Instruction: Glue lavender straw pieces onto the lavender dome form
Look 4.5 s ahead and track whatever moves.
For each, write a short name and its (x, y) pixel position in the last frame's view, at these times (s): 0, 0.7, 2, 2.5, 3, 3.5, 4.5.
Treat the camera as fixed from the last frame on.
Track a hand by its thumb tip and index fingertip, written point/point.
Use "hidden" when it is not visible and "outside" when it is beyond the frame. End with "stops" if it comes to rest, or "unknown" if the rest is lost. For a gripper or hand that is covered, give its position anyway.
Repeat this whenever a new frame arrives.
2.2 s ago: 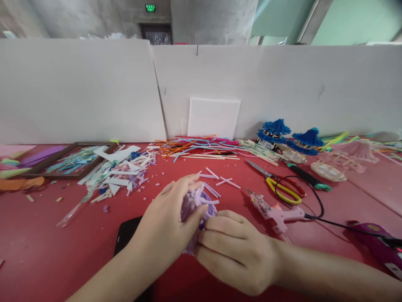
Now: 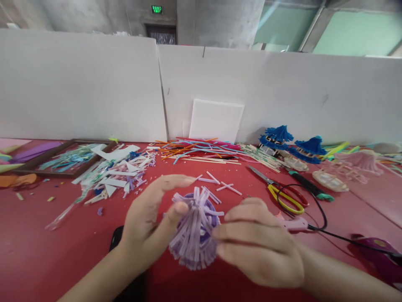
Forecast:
lavender straw dome: (195, 229) (195, 227) (214, 238) (210, 240) (200, 228) (199, 225) (197, 229)
left hand: (182, 198)/(188, 182) (180, 251)/(181, 191) (228, 233)/(216, 189) (217, 230)/(216, 190) (200, 202)/(204, 177) (192, 192)/(199, 184) (208, 230)/(199, 181)
right hand: (230, 247)/(217, 253) (216, 205)/(213, 202) (216, 213)/(212, 198) (231, 194)/(227, 206) (227, 188)/(233, 196) (227, 183)/(223, 177) (248, 253)/(236, 235)

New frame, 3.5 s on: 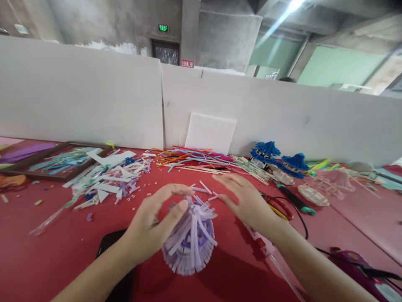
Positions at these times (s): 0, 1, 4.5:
pink hot glue gun: (261, 237) hidden (252, 255)
left hand: (185, 202)/(192, 195) (197, 238)/(192, 191) (157, 204)/(169, 189)
right hand: (218, 194)/(215, 189) (231, 261)/(221, 243) (238, 240)/(236, 232)

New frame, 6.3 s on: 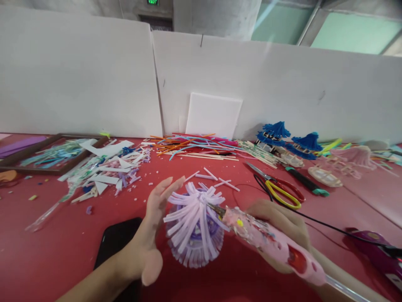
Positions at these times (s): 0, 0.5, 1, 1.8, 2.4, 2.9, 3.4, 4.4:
lavender straw dome: (196, 225) (196, 223) (195, 223) (191, 217) (190, 217) (191, 216) (190, 214) (194, 220)
pink hot glue gun: (271, 242) (270, 241) (271, 243) (274, 245) (275, 251) (270, 245) (268, 238) (261, 202)
right hand: (254, 227)/(249, 220) (255, 227)/(255, 228) (261, 225)/(263, 235) (273, 233)/(269, 239) (262, 226)/(252, 224) (260, 219)/(255, 229) (258, 236)/(254, 232) (265, 193)/(259, 191)

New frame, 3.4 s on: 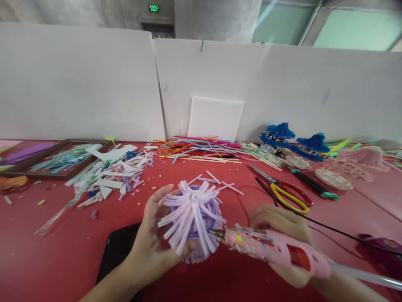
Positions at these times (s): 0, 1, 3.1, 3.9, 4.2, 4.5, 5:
lavender straw dome: (193, 220) (197, 226) (188, 242) stops
pink hot glue gun: (274, 248) (264, 206) (274, 209) stops
lavender straw piece: hidden hidden (215, 159) (242, 198) (248, 214) (269, 207) (251, 211)
left hand: (193, 242)/(170, 190) (196, 242)/(172, 188) (198, 154)/(203, 137) (212, 190)/(212, 198) (215, 200)/(217, 208) (215, 196)/(220, 217) (205, 189)/(212, 201)
right hand: (264, 245)/(259, 240) (270, 198)/(264, 196) (241, 166)/(231, 168) (225, 194)/(226, 205) (226, 204)/(228, 215) (239, 218)/(246, 207) (223, 213)/(226, 213)

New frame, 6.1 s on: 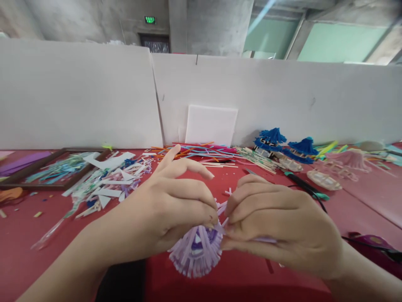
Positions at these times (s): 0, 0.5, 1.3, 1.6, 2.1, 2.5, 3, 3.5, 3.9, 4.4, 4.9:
lavender straw dome: (196, 245) (196, 245) (197, 236) stops
lavender straw piece: (252, 238) (224, 224) (215, 235) (213, 238) (211, 244) (209, 245) (207, 245) (207, 245) (206, 244) hidden hidden
left hand: (201, 204)/(214, 232) (192, 195)/(202, 221) (183, 217)/(195, 181) (190, 222)/(192, 184) (196, 217)/(196, 191) (199, 221)/(195, 194) (201, 222)/(196, 196) (200, 218)/(198, 196) (201, 218)/(199, 196) (193, 219)/(193, 194) (192, 216)/(194, 203)
right hand: (223, 246)/(235, 243) (242, 231)/(221, 242) (239, 248)/(227, 251) (235, 247)/(222, 251) (229, 249)/(222, 254) (222, 256)/(217, 253) (221, 250)/(216, 255) (220, 246)/(213, 252) (217, 266)/(213, 251) (218, 228)/(212, 212) (203, 213)/(194, 203)

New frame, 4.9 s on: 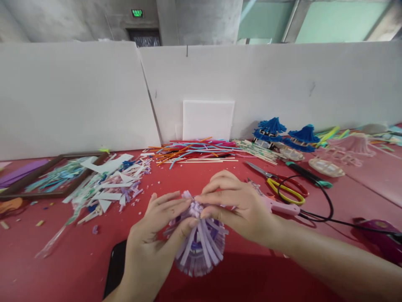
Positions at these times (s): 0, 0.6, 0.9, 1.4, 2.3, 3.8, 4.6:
left hand: (191, 217)/(193, 203) (197, 215)/(201, 208) (193, 217)/(195, 208) (195, 219)/(197, 205) (177, 206)/(181, 194) (206, 224)/(202, 197) (207, 221)/(200, 193)
right hand: (201, 214)/(192, 204) (198, 214)/(196, 209) (201, 210)/(194, 206) (202, 215)/(197, 206) (222, 184)/(212, 181) (227, 265)/(225, 264) (224, 261)/(218, 267)

